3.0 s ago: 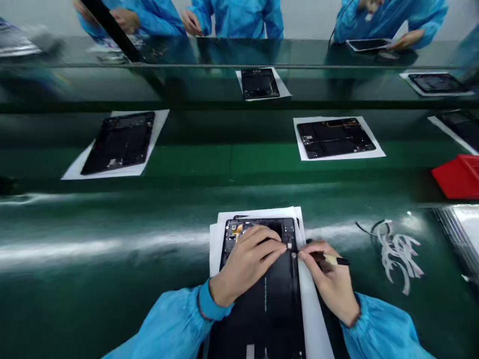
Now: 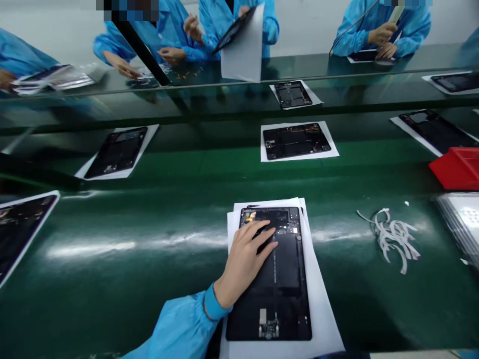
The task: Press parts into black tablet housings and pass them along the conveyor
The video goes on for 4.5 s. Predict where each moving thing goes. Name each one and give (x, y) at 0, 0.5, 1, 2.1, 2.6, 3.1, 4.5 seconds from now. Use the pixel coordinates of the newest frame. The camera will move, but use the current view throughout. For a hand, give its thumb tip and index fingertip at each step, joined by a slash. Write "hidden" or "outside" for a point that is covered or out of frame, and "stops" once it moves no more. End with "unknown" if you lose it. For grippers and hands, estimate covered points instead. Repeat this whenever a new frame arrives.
black tweezers with cream tape: hidden hidden outside (309, 266) (404, 257) (298, 298) (299, 342)
white adhesive backing strip: hidden hidden (255, 315) (294, 290) (387, 242) hidden hidden

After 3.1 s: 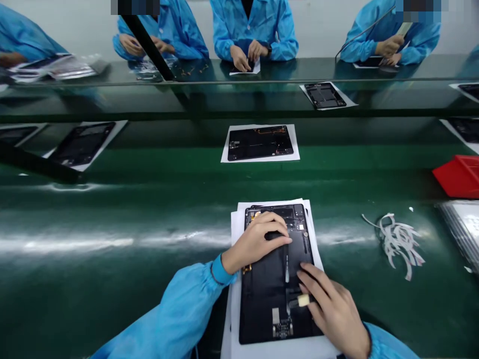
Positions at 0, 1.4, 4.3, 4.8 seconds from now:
black tablet housing: (260, 143) (260, 143) hidden (297, 275)
black tweezers with cream tape: (302, 300) (305, 346) hidden (337, 201)
white paper sheet: (260, 145) (260, 145) hidden (290, 264)
left hand: (290, 239)/(288, 239) (287, 236)/(288, 223) (262, 154)/(290, 170) unknown
right hand: (318, 290)/(299, 275) (292, 319)/(286, 294) unknown

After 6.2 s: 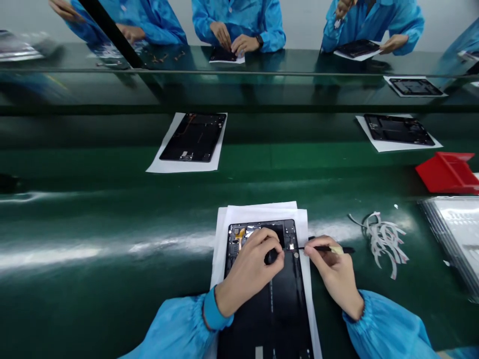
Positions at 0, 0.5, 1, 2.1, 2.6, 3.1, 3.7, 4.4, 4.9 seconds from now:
black tweezers with cream tape: (332, 249) (322, 255) (327, 256) (330, 243) (273, 272) (282, 319) outside outside (315, 265)
white adhesive backing strip: hidden hidden hidden hidden hidden (268, 338) (283, 341) (276, 352) (292, 272)
left hand: (279, 251)/(282, 256) (278, 252)/(280, 256) (281, 249)/(282, 254) (253, 263)/(258, 260) (268, 356)/(281, 350) outside outside outside unknown
right hand: (307, 247)/(307, 250) (298, 253)/(300, 255) (304, 254)/(304, 256) (316, 241)/(304, 251) (280, 275)/(271, 280) unknown

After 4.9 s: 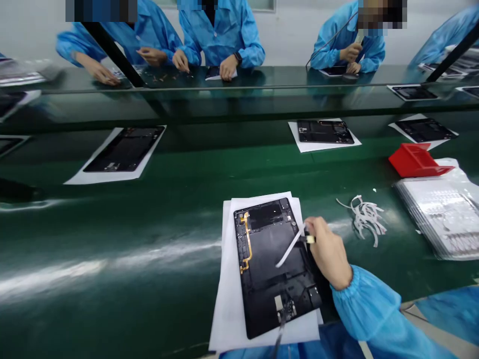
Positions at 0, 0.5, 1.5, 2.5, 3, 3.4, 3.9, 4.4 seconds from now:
black tablet housing: (274, 264) (274, 264) (274, 264) (274, 264) (274, 264) (275, 260) (271, 253) (209, 163)
black tweezers with cream tape: (309, 238) (385, 233) (301, 266) (305, 323) (285, 269) (310, 239) (312, 231) (314, 222)
white paper sheet: (268, 266) (268, 266) (268, 266) (268, 266) (268, 266) (268, 266) (264, 258) (206, 166)
white adhesive backing strip: (291, 246) (369, 220) hidden hidden hidden hidden hidden hidden
right hand: (311, 228)/(305, 228) (383, 227)/(375, 215) (302, 254)/(286, 247) (293, 310)/(286, 292) (278, 257)/(274, 240) (297, 234)/(302, 238) (307, 240)/(301, 245) (302, 210)/(297, 201)

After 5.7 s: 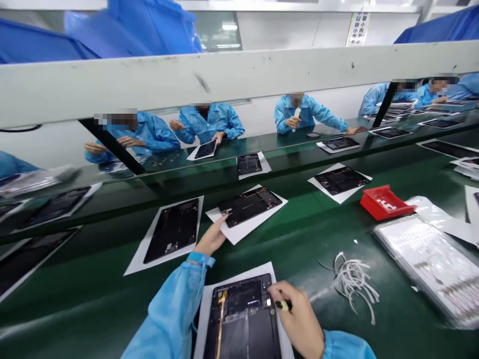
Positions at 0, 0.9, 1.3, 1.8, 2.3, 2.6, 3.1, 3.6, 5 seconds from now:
black tablet housing: (249, 204) outside outside stops
black tweezers with cream tape: (284, 304) (288, 329) (314, 294) (294, 304) (294, 307) (294, 303) (288, 305) (292, 303) (302, 300)
white paper sheet: (246, 211) outside outside stops
right hand: (275, 290)/(268, 297) (265, 351)/(264, 335) (298, 298)/(297, 303) (275, 311)/(281, 311) (276, 309)/(281, 309) (275, 306)/(281, 306) (268, 309)/(274, 311) (272, 308)/(278, 308) (281, 301)/(287, 301)

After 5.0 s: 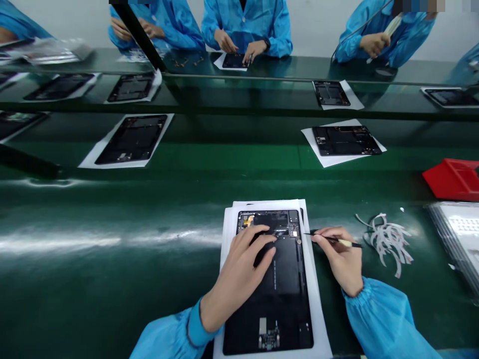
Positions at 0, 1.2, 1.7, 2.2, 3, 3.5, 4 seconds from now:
black tweezers with cream tape: (341, 241) hidden outside outside outside (302, 263) (408, 255)
white adhesive backing strip: hidden (270, 333) (295, 323) (298, 319) (289, 314) (292, 281) (390, 240)
right hand: (316, 235)/(321, 237) outside outside/(293, 329) outside/(297, 326) (315, 351)/(295, 320) (313, 260)/(298, 249) (402, 254)/(397, 239)

